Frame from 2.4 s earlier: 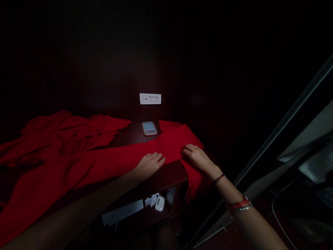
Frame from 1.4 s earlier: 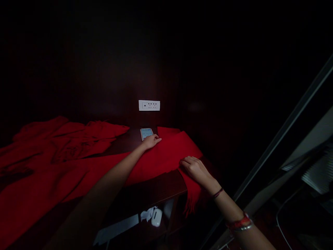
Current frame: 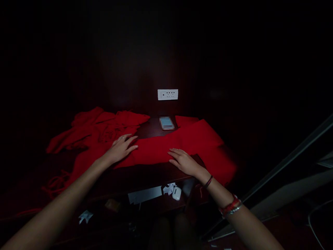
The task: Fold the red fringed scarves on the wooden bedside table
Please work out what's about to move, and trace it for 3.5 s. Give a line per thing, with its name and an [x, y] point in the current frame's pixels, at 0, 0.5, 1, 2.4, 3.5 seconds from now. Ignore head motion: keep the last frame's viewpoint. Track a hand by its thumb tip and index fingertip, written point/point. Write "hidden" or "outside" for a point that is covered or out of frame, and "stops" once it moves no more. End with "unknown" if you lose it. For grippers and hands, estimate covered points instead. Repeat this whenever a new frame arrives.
long red fringed scarf: [157, 149] [155, 150] [156, 149] [150, 145] [150, 144]
left hand: [136, 146]/[136, 137] [91, 153]/[87, 148] [111, 138]/[99, 129] [106, 167]/[112, 165] [79, 164]/[89, 159]
right hand: [170, 160]/[167, 153] [172, 160]/[168, 153] [172, 160]/[168, 153] [145, 152]/[141, 150] [148, 150]/[144, 150]

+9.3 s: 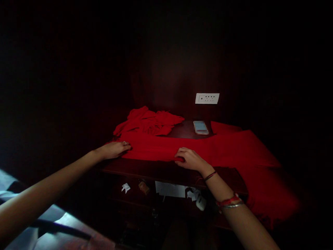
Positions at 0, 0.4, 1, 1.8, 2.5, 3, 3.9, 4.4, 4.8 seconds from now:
right hand: [176, 162]/[175, 159] [177, 161]/[175, 157] [191, 157]/[188, 150] [189, 155]/[188, 147] [186, 147]/[190, 142] [187, 148]/[188, 141] [187, 160]/[184, 155] [187, 156]/[187, 157] [188, 164]/[186, 165]

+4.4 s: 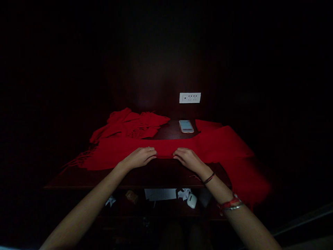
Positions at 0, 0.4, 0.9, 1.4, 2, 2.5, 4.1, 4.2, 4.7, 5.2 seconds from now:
left hand: [156, 157]/[156, 158] [151, 156]/[155, 151] [153, 156]/[158, 148] [164, 158]/[169, 153] [151, 162]/[152, 161] [150, 160]/[151, 160] [151, 153]/[156, 146] [147, 152]/[152, 145] [116, 166]/[129, 161] [116, 162]/[122, 158]
right hand: [174, 157]/[174, 158] [176, 165]/[174, 166] [177, 167]/[171, 167] [176, 166]/[172, 167] [177, 160]/[174, 159] [161, 161]/[162, 161] [164, 168]/[159, 167] [164, 168]/[158, 167] [160, 161]/[158, 158] [141, 159]/[140, 159]

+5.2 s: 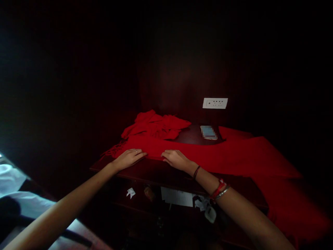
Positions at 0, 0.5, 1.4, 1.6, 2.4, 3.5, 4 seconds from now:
left hand: [142, 157]/[147, 155] [142, 156]/[145, 156] [135, 151]/[137, 151] [134, 153]/[135, 153] [121, 153]/[127, 151] unknown
right hand: [164, 159]/[163, 158] [163, 159]/[161, 153] [158, 154]/[157, 150] [154, 154]/[154, 153] [153, 153]/[154, 154] [152, 162]/[153, 162] [151, 168]/[147, 168]

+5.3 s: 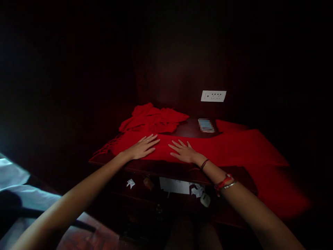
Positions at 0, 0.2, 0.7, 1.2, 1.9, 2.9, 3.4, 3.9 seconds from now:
left hand: [153, 150]/[158, 142] [157, 154]/[163, 146] [167, 151]/[169, 143] [163, 155]/[167, 145] [167, 149]/[168, 149] [166, 151]/[163, 152] [157, 153]/[155, 154] [173, 149]/[177, 143]

